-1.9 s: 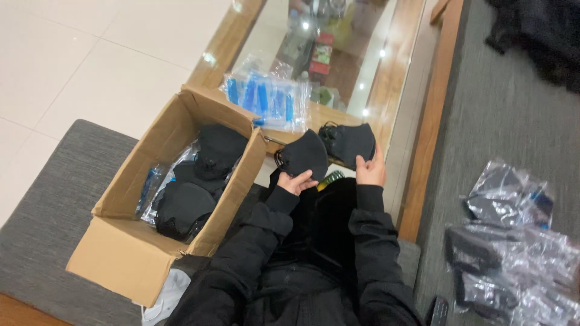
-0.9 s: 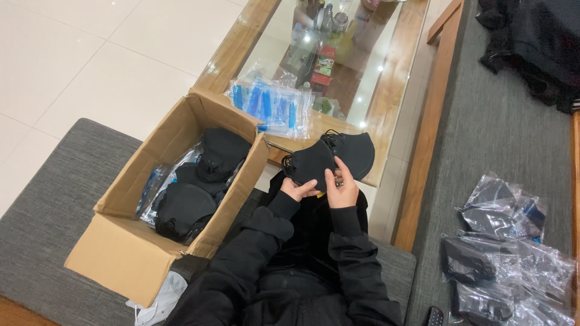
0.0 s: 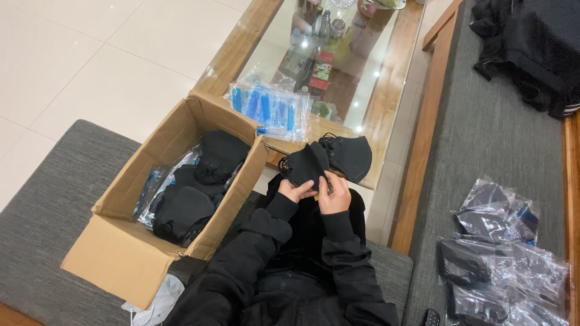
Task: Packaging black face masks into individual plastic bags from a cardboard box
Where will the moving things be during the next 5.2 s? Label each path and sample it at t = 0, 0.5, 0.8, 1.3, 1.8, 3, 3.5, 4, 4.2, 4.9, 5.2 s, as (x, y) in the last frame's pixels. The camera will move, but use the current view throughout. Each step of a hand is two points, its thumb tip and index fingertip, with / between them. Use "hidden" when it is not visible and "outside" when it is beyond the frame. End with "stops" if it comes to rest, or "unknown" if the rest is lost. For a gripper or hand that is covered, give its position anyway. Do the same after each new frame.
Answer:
small bunch of black face masks: (304, 167) (304, 166) (304, 165) (302, 163) (304, 165) (309, 168) (310, 169) (312, 176) (313, 177) (313, 177) (310, 173)
left hand: (313, 182)/(310, 179) (310, 182)/(307, 180) (309, 182)/(306, 179) (309, 180)/(305, 177) (309, 180)/(307, 179) (314, 183)/(312, 181) (315, 185)/(312, 180) (318, 191)/(314, 186) (319, 191)/(315, 188) (319, 193)/(316, 188) (317, 187)/(313, 183)
right hand: (322, 177)/(323, 173) (359, 160)/(361, 157) (359, 162)/(366, 157) (362, 161)/(369, 155) (359, 166)/(368, 157) (323, 180)/(329, 176) (326, 178)/(334, 169) (332, 163)/(332, 153) (331, 162)/(332, 159) (333, 161)/(332, 158) (326, 170)/(331, 167)

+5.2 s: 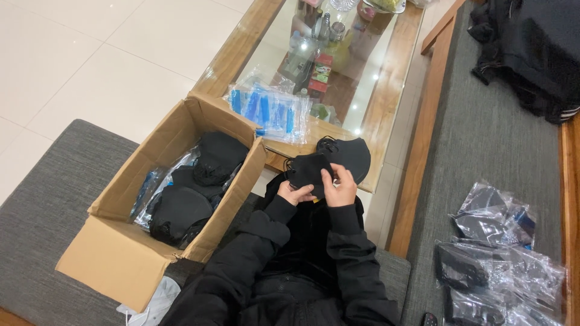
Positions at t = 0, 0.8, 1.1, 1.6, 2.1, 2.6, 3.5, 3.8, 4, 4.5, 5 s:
small bunch of black face masks: (308, 173) (304, 170) (297, 164) (304, 168) (307, 167) (310, 171) (311, 176) (305, 166) (304, 165) (304, 166) (300, 171)
black face mask: hidden (323, 156) (352, 154) stops
right hand: (324, 170)/(329, 166) (334, 166)/(338, 167) (360, 166)/(364, 163) (357, 168)/(370, 158) (357, 166)/(365, 155) (331, 169)/(338, 157) (328, 163)/(331, 163) (322, 174)/(327, 169) (319, 177)/(321, 173) (322, 176)/(322, 173) (326, 171)/(323, 168)

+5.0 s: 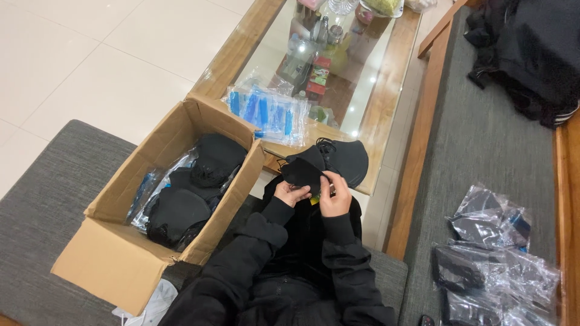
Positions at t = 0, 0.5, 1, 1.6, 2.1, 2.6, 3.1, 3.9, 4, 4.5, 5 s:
small bunch of black face masks: (299, 175) (295, 166) (301, 170) (301, 168) (301, 168) (302, 169) (302, 168) (308, 171) stops
black face mask: (310, 163) (351, 155) stops
right hand: (325, 175)/(322, 173) (357, 168)/(357, 168) (357, 173)/(369, 163) (356, 172)/(365, 161) (356, 171)/(364, 161) (356, 171)/(365, 160) (358, 170)/(365, 160) (326, 175)/(330, 165) (325, 176)/(329, 165) (325, 175)/(324, 168) (324, 172)/(324, 168)

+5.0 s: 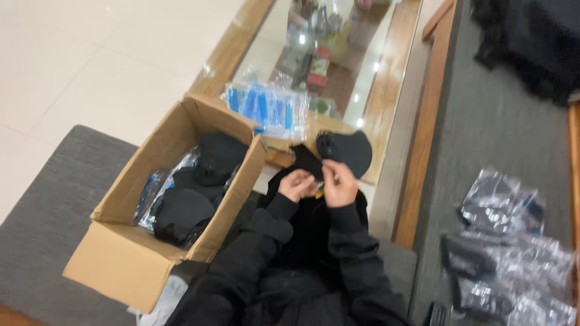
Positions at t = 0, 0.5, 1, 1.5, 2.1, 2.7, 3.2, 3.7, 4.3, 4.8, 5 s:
small bunch of black face masks: (307, 161) (349, 150) hidden hidden hidden hidden hidden hidden hidden hidden hidden
left hand: (313, 178)/(312, 174) (313, 180)/(310, 167) (312, 181)/(310, 169) (311, 180)/(310, 169) (310, 179)/(311, 168) (311, 178)/(311, 167) (318, 161)/(313, 141) (339, 153)/(350, 134) (341, 157)/(354, 133) (339, 157)/(356, 136) (334, 159)/(356, 136)
right hand: (323, 165)/(324, 160) (362, 159)/(368, 154) (363, 159)/(373, 153) (351, 160)/(377, 152) (353, 160)/(371, 156) (346, 159)/(362, 157) (347, 156)/(376, 143) (342, 160)/(367, 143) (343, 160)/(356, 149) (349, 162)/(362, 148) (353, 161)/(362, 148)

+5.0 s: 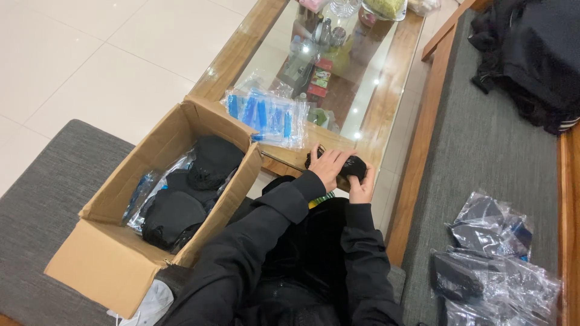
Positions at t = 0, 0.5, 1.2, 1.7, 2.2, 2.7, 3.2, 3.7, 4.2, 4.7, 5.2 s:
stack of black face masks: (343, 166) (344, 167) (341, 173) (323, 186) (328, 184) (344, 187) (341, 188) (351, 188) (365, 177) (348, 170) (341, 175)
clear plastic bag with blue strip: hidden hidden hidden hidden hidden hidden (276, 118) (306, 129) (320, 140) (316, 137) (316, 136)
pile of clear and blue plastic bags: (266, 117) (266, 117) (266, 117) (266, 117) (266, 117) (266, 117) (266, 117) (266, 117) (266, 117) (266, 117) (279, 118)
left hand: (331, 172)/(355, 151) (329, 173)/(354, 151) (340, 171)/(317, 143) (326, 178)/(316, 163) (323, 170)/(324, 164) (294, 135)/(283, 119) (284, 129)/(283, 132) (311, 159)/(318, 147) (329, 166)/(326, 161) (324, 156)/(323, 158) (327, 157)/(327, 156)
right hand: (350, 175)/(360, 163) (348, 177)/(359, 164) (343, 181)/(353, 169) (328, 191)/(334, 180) (329, 188)/(331, 182) (349, 190)/(351, 186) (346, 192)/(349, 187) (355, 189)/(359, 188) (367, 181)/(377, 177) (348, 172)/(358, 169) (339, 176)/(347, 174)

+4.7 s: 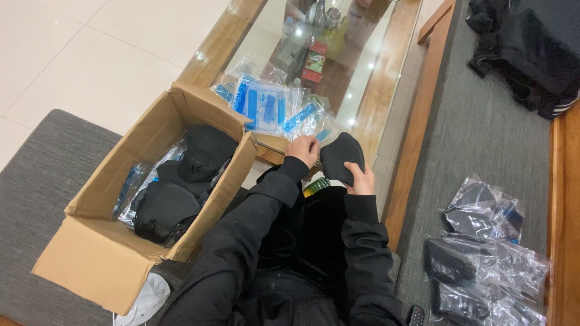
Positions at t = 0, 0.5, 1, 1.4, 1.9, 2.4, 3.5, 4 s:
stack of black face masks: (342, 158) (335, 164) (346, 157) (340, 156) (360, 163) (361, 175) (321, 178) (316, 201)
clear plastic bag with blue strip: (309, 124) (309, 124) (328, 135) (334, 144) (356, 150) (355, 160) (320, 174) (316, 198)
pile of clear and blue plastic bags: (264, 106) (270, 105) (286, 111) (292, 111) (290, 106) (279, 103) (285, 108) (285, 108)
left hand: (318, 144)/(316, 146) (321, 146)/(321, 144) (339, 170)/(346, 154) (309, 148)/(311, 137) (300, 142)/(300, 127) (294, 135)/(294, 116) (321, 178)/(318, 171) (317, 196)/(315, 174)
right hand: (342, 161)/(353, 157) (333, 164)/(341, 162) (349, 157)/(352, 155) (344, 152)/(351, 154) (367, 161)/(366, 164) (371, 175)/(371, 178) (325, 186)/(341, 168) (328, 191)/(335, 176)

